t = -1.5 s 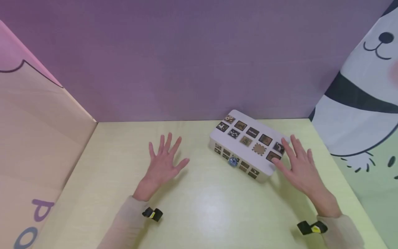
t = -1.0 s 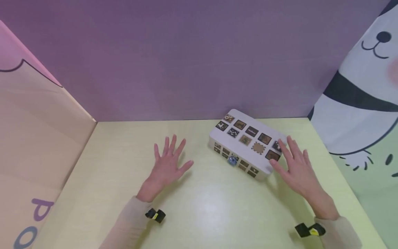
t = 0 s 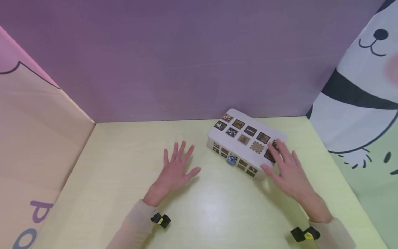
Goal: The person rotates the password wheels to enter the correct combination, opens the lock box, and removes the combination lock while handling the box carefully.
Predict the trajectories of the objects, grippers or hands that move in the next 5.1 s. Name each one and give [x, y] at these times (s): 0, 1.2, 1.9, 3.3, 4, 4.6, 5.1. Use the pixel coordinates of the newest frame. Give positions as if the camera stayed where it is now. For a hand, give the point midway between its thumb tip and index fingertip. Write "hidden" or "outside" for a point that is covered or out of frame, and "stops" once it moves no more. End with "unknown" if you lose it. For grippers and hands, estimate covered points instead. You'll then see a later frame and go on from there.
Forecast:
left hand: [197, 156] [206, 161] [211, 164] [218, 164] [223, 160] [224, 157] [226, 158]
right hand: [267, 154] [254, 160] [246, 166] [232, 177] [234, 171] stops

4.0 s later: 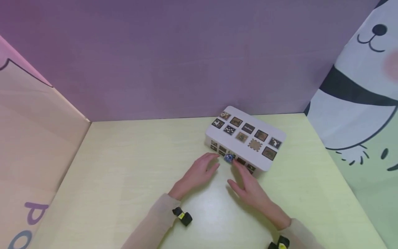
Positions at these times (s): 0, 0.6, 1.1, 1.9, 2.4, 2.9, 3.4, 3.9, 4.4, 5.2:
left hand: [220, 159] [222, 156] [224, 156] [226, 159] [226, 160] [226, 160] stops

